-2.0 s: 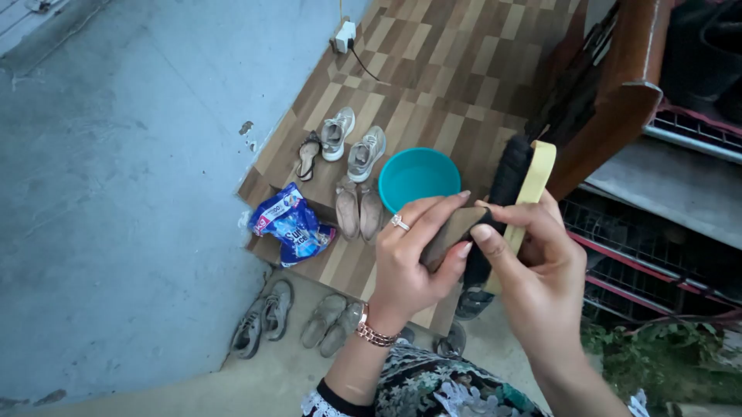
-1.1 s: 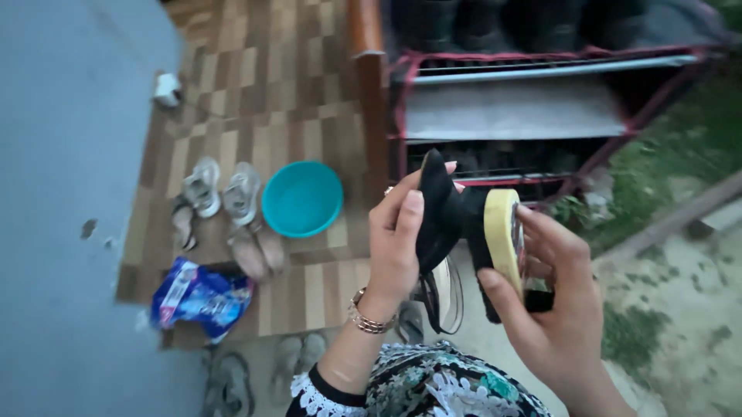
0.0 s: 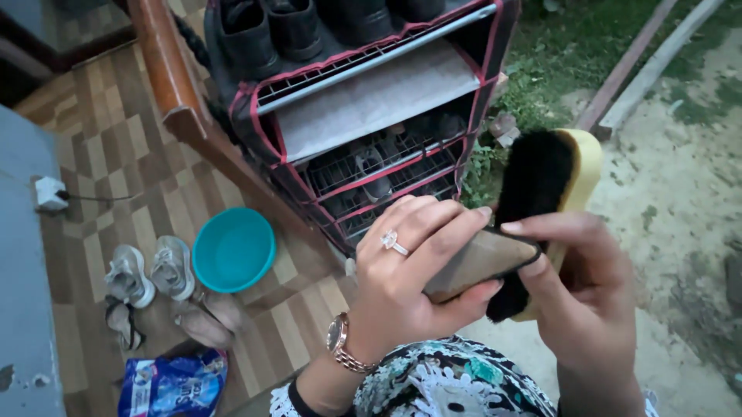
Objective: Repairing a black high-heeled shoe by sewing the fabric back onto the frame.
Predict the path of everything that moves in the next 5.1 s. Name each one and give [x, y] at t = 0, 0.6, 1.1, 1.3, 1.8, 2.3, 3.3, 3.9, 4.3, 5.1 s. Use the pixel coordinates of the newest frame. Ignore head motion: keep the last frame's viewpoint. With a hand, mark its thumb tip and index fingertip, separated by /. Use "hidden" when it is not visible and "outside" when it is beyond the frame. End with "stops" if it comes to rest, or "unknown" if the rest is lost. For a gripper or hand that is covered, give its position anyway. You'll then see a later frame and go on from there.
black pointed slingback heel shoe: [475, 264] [454, 239] [459, 272] [469, 280] [465, 254] [441, 237] [370, 208] [393, 179] [450, 206] [575, 256]
yellow shoe brush with black bristles: [547, 208] [547, 257] [499, 227] [519, 218] [551, 245] [540, 288] [515, 332] [519, 331] [557, 302] [645, 398]
left hand: [500, 278]/[479, 211] [444, 200]/[464, 171] [463, 187]/[501, 203] [475, 192]/[504, 208] [453, 155]/[512, 175] [409, 147]/[457, 153] [308, 151]/[342, 132] [319, 124]/[359, 108] [384, 141]/[424, 140] [606, 279]/[636, 299]
right hand: [525, 253]/[525, 229] [569, 258]/[639, 198] [476, 257]/[512, 211] [515, 229]/[560, 197] [553, 258]/[611, 216] [538, 282]/[566, 244] [516, 333]/[501, 298] [528, 340]/[525, 293] [510, 298]/[620, 258] [648, 390]/[704, 378]

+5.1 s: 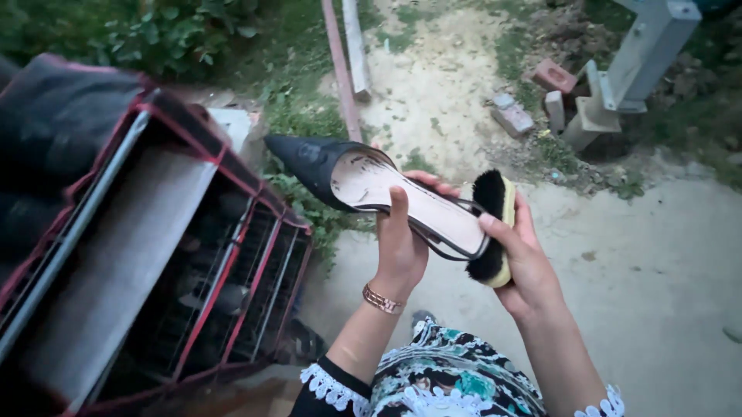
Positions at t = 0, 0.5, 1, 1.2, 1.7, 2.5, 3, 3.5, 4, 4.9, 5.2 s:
black pointed slingback heel shoe: [377, 188] [389, 148] [371, 157] [391, 156] [394, 158] [222, 218] [217, 202] [260, 190] [312, 154] [299, 160] [291, 158]
yellow shoe brush with black bristles: [494, 227] [470, 189] [511, 185] [491, 174] [416, 104] [189, 58] [96, 16] hidden hidden hidden hidden
left hand: [395, 189]/[427, 180] [406, 130]/[415, 141] [391, 154]/[397, 162] [429, 168]/[381, 143] [402, 188]/[367, 156] [189, 245]/[266, 209] [178, 231]/[261, 202] [223, 200]/[289, 186] [292, 172]/[297, 160] [309, 152]/[322, 165] [307, 154]/[316, 173]
right hand: [487, 223]/[505, 183] [471, 218]/[470, 175] [510, 186]/[523, 146] [485, 182]/[497, 138] [407, 122]/[415, 78] [185, 59]/[179, 30] [122, 36]/[112, 10] [254, 134]/[240, 134] [330, 129]/[331, 125] [336, 141]/[334, 127] [327, 150]/[322, 131]

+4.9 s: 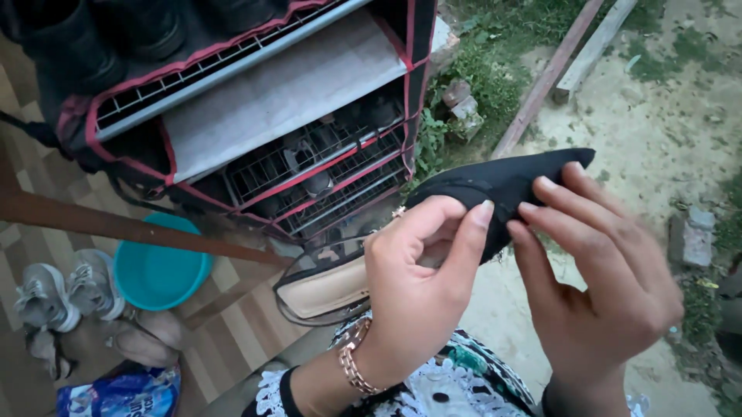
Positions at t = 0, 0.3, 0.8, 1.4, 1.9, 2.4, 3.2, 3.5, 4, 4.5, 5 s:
black pointed slingback heel shoe: [464, 203] [458, 196] [438, 204] [421, 208] [412, 204] [417, 197] [446, 211] [439, 213] [438, 217] [420, 239] [394, 263]
left hand: [484, 208]/[481, 229] [479, 211]/[467, 233] [483, 219]/[472, 234] [471, 220]/[464, 231] [458, 219]/[451, 228] [442, 211]/[429, 223] [443, 225]/[438, 250] [447, 236]/[441, 252] [453, 238]/[448, 249] [471, 267]/[463, 262] [457, 274]/[479, 259]
right hand: [521, 217]/[538, 209] [502, 221]/[522, 205] [499, 225]/[513, 211] [495, 214]/[509, 207] [484, 213]/[495, 212] [487, 213]/[498, 200] [527, 202]/[529, 181] [529, 205]/[531, 186] [532, 204]/[533, 188] [536, 214]/[533, 184] [540, 214]/[518, 194]

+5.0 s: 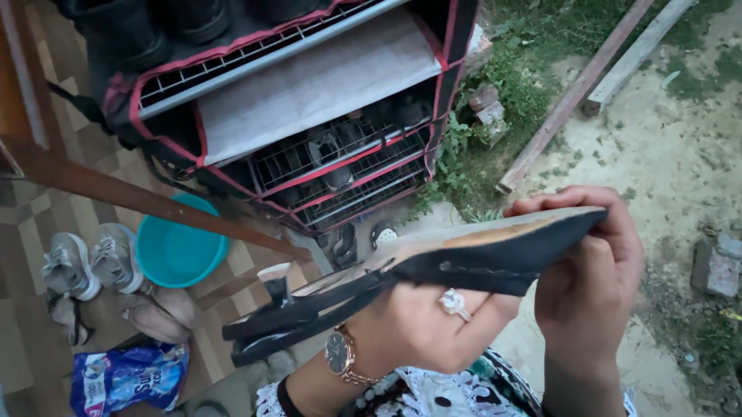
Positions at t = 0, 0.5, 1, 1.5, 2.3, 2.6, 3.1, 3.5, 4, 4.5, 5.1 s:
black pointed slingback heel shoe: [423, 264] [408, 266] [415, 236] [392, 197] [401, 203] [440, 230] [428, 259] [475, 236] [553, 271] [649, 293] [685, 297]
left hand: [490, 282]/[515, 269] [496, 289]/[506, 273] [486, 280]/[509, 266] [454, 240]/[460, 226] [441, 220]/[452, 224] [413, 228]/[407, 208] [444, 205]/[445, 201] [461, 204]/[442, 197] [545, 225]/[566, 245] [647, 242]/[691, 269] [709, 238]/[739, 272]
right hand: [577, 230]/[556, 207] [566, 231]/[546, 204] [571, 244]/[552, 209] [534, 248]/[533, 213] [513, 244]/[519, 219] [557, 197]/[544, 207] [533, 171]/[531, 193] [560, 180]/[559, 204] [618, 251]/[623, 269] [741, 336]/[733, 321] outside

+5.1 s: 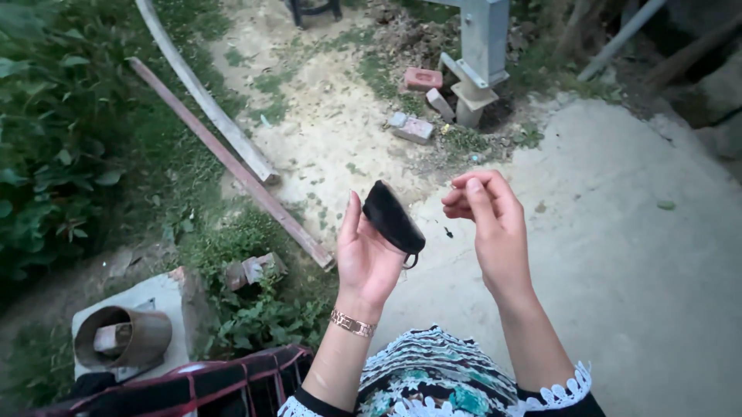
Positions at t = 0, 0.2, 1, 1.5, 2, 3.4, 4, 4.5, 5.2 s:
black pointed slingback heel shoe: [394, 220] [396, 222] [402, 216] [410, 206] [421, 213] [407, 199] [389, 204] [381, 193] [360, 183]
left hand: [349, 197]/[375, 189] [352, 195]/[376, 189] [354, 201]/[394, 180] [340, 199]/[408, 175] [345, 210]/[429, 191] [329, 196]/[401, 191] [317, 201]/[387, 186] [313, 191]/[376, 174] [281, 198]/[355, 168]
right hand: [474, 180]/[456, 185] [474, 187]/[455, 191] [466, 199]/[449, 203] [462, 199]/[450, 200] [477, 191]/[478, 176] [519, 189]/[490, 180] [486, 185]/[457, 190] [478, 171]/[451, 182] [429, 169]/[416, 175]

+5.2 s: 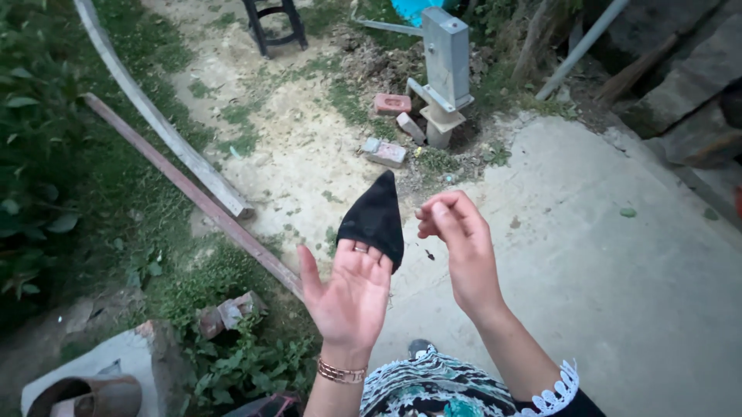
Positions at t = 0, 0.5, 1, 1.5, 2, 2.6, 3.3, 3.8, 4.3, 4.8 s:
black pointed slingback heel shoe: [374, 222] [325, 253] [193, 396] outside outside outside outside outside outside outside
left hand: [296, 245]/[367, 207] [304, 279]/[323, 243] outside/[206, 391] outside outside outside outside outside outside/[147, 412] outside
right hand: [442, 205]/[428, 210] [347, 252]/[335, 247] [224, 353]/[205, 364] outside outside outside outside outside outside outside

